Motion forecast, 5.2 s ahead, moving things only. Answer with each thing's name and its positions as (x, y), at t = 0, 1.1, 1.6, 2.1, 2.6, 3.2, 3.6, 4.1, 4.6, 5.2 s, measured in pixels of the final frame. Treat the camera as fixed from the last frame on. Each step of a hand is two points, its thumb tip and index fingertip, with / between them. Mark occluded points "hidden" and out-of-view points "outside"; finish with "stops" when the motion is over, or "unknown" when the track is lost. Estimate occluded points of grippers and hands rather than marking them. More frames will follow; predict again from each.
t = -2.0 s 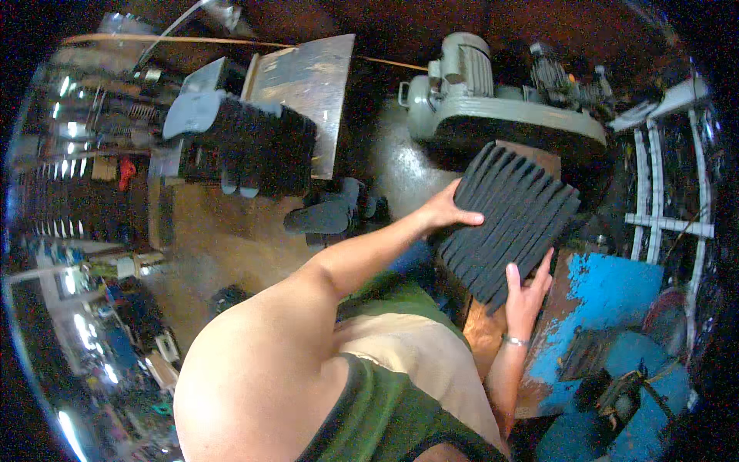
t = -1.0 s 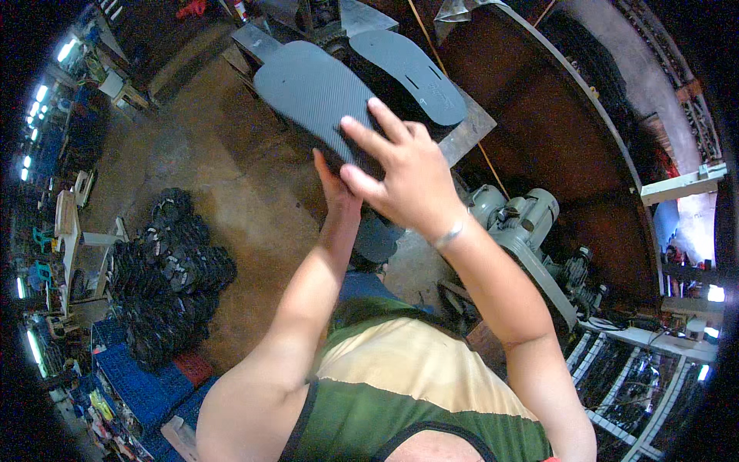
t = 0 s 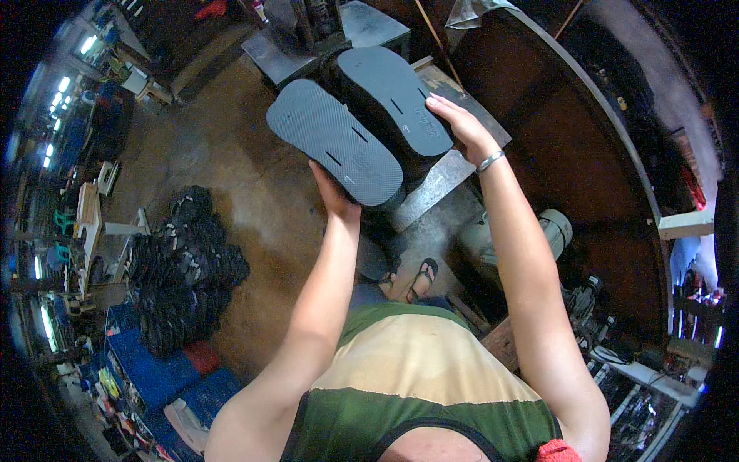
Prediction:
stack of dark sandal soles: (335, 144) (377, 161) stops
stack of dark sandal soles: (372, 260) (372, 260) (372, 260) (358, 249) (364, 264) (409, 330) (397, 334) (347, 330) (343, 338) (492, 353)
left hand: (310, 159)/(333, 136) (267, 203)/(259, 193) (331, 246)/(314, 232) (337, 239)/(342, 223) (363, 272)/(346, 245) (383, 319)/(379, 294) (366, 314)/(366, 296) (308, 297)/(326, 289) (320, 299)/(346, 302) (470, 314)/(475, 312)
right hand: (426, 99)/(427, 94) (494, 142)/(485, 141) (482, 339)/(487, 328) (482, 366)/(489, 361) (464, 343)/(470, 340) (457, 343)/(449, 336) (435, 358)/(434, 353) (378, 350)/(383, 348) (381, 396)/(391, 384) (352, 401)/(358, 400)

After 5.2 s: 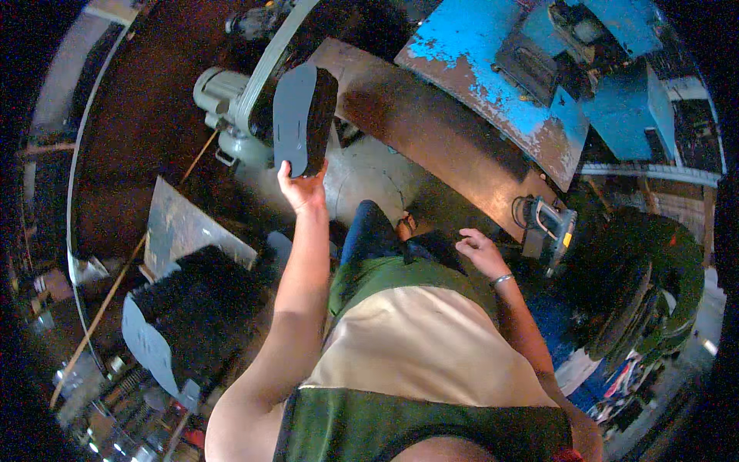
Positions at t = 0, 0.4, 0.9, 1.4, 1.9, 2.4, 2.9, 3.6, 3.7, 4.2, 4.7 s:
stack of dark sandal soles: (303, 120) (358, 104) (371, 90) stops
dark sandal sole: hidden hidden (359, 94) (531, 219) (543, 294) (546, 303) (563, 312) (546, 88) stops
dark sandal sole: hidden hidden hidden hidden hidden hidden hidden (349, 93) (349, 94) (342, 88) (446, 95)
left hand: (283, 163)/(290, 150) (338, 137)/(332, 132) (355, 137)/(342, 108) (488, 206)/(525, 180) (495, 174)/(523, 149) (470, 162)/(493, 136) (440, 150)/(452, 123) (368, 128)/(346, 99) (365, 129)/(344, 100) (353, 118)/(332, 90) (436, 132)/(437, 91)
right hand: (457, 246)/(460, 234) (478, 252)/(481, 244) (471, 241)/(477, 232) (542, 237)/(540, 233) (537, 308)/(534, 313) (539, 321)/(537, 324) (555, 327)/(561, 329) (564, 109)/(562, 112) (562, 109)/(560, 113) (561, 109)/(560, 111) (560, 107)/(554, 109)

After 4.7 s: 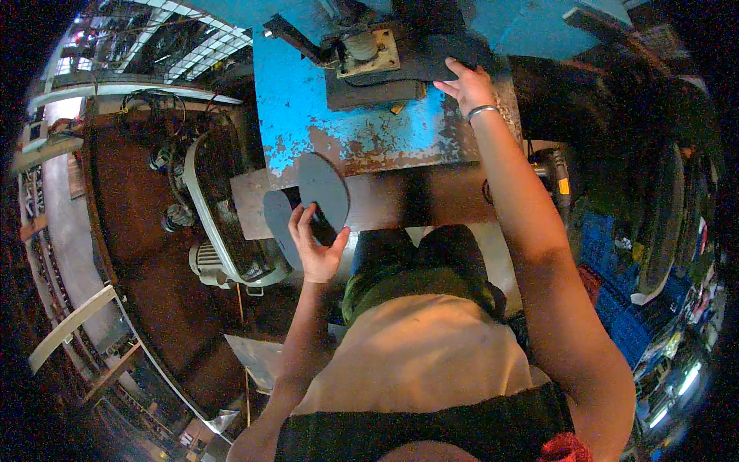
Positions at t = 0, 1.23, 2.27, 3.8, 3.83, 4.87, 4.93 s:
dark sandal sole: (418, 62) (424, 61) (424, 61) (291, 126) (298, 128) stops
dark sandal sole: (323, 194) (573, 250) (602, 266) (418, 61) stops
dark sandal sole: hidden hidden hidden hidden hidden (377, 208) (407, 209)
left hand: (344, 231)/(311, 207) (428, 202)/(441, 166) (436, 144)/(443, 112) (312, 170)/(286, 156) (315, 166)/(289, 152) (352, 245)/(333, 215) (381, 244)/(373, 208)
right hand: (450, 59)/(449, 59) (572, 258)/(575, 260) (600, 277)/(611, 277) (453, 50)/(477, 47) (454, 50)/(476, 46) (457, 163)/(456, 142) (431, 215)/(427, 182)

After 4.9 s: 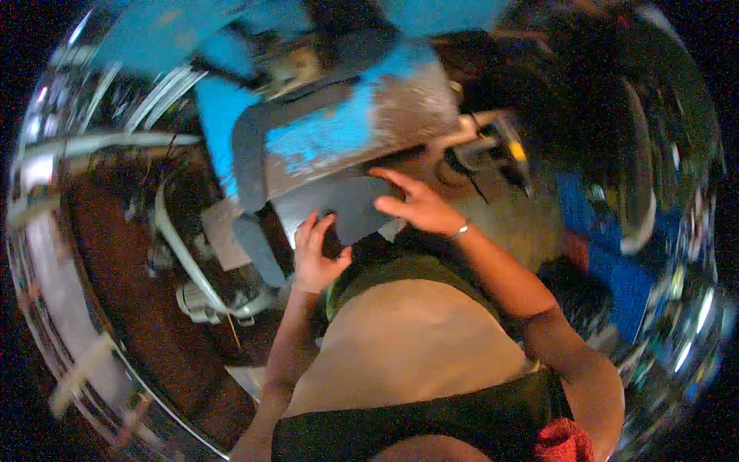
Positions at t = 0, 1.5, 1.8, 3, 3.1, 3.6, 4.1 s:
dark sandal sole: (344, 65) (344, 65) (344, 65) (336, 150) (315, 156) (236, 156) (237, 166)
dark sandal sole: (358, 208) (534, 208) (568, 197) (327, 67) (327, 68) (340, 62) (342, 65)
left hand: (343, 247)/(327, 214) (362, 180)/(363, 147) (376, 110)/(381, 79) (336, 189)/(329, 154) (318, 204)/(302, 173) (267, 183)/(240, 172) (281, 247)/(249, 234)
right hand: (379, 207)/(372, 178) (542, 223)/(551, 227) (573, 227)/(587, 222) (374, 52)/(389, 45) (373, 52)/(393, 44) (380, 49)/(391, 45) (404, 51)/(422, 54)

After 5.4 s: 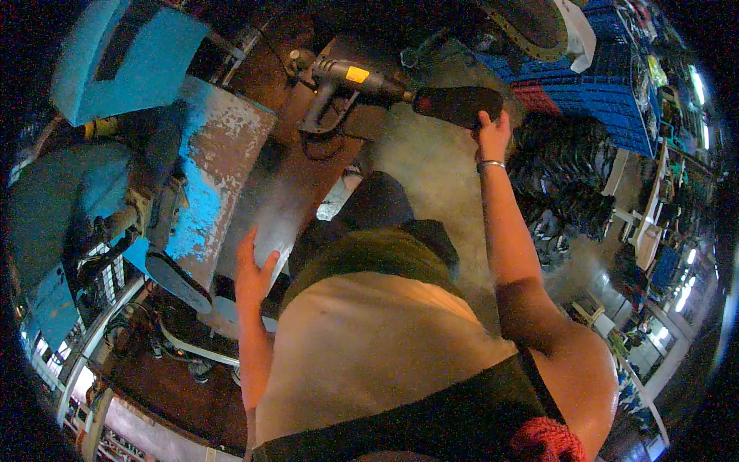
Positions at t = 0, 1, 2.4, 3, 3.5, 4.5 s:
dark sandal sole: (163, 164) (163, 175) (170, 277) stops
dark sandal sole: (458, 105) (346, 55) (184, 137) (172, 145) (155, 172) (155, 172)
dark sandal sole: hidden hidden hidden (249, 300) (281, 238) (462, 112)
left hand: (275, 255)/(255, 228) (203, 149)/(179, 123) (206, 276)/(183, 287) (269, 301)/(241, 311) (297, 277)/(264, 256) (275, 250)/(250, 221)
right hand: (479, 111)/(493, 105) (433, 55)/(454, 35) (202, 98)/(206, 83) (186, 104)/(194, 85) (275, 225)/(272, 206) (491, 114)/(500, 105)

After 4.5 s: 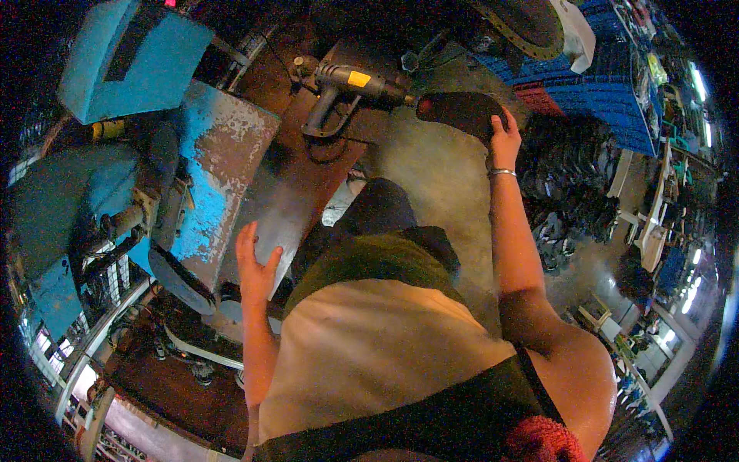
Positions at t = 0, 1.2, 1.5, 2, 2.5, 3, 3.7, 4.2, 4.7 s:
dark sandal sole: (161, 171) (211, 185) (227, 214) (189, 270) (178, 283) stops
dark sandal sole: (462, 114) (139, 181) (169, 168) (181, 155) (183, 146) (165, 164) stops
dark sandal sole: hidden hidden hidden hidden (240, 315) (251, 308) (477, 99) (462, 108) (449, 106)
left hand: (279, 250)/(254, 221) (249, 174)/(231, 141) (253, 234)/(225, 212) (228, 293)/(204, 298) (243, 306)/(229, 324) (282, 314)/(261, 318) (277, 252)/(247, 226) (285, 252)/(263, 225) (274, 246)/(251, 221)
right hand: (491, 116)/(500, 107) (172, 102)/(177, 79) (184, 116)/(190, 98) (196, 109)/(202, 92) (197, 103)/(202, 84) (188, 104)/(196, 85) (502, 105)/(516, 101) (488, 113)/(500, 108) (470, 105)/(481, 102)

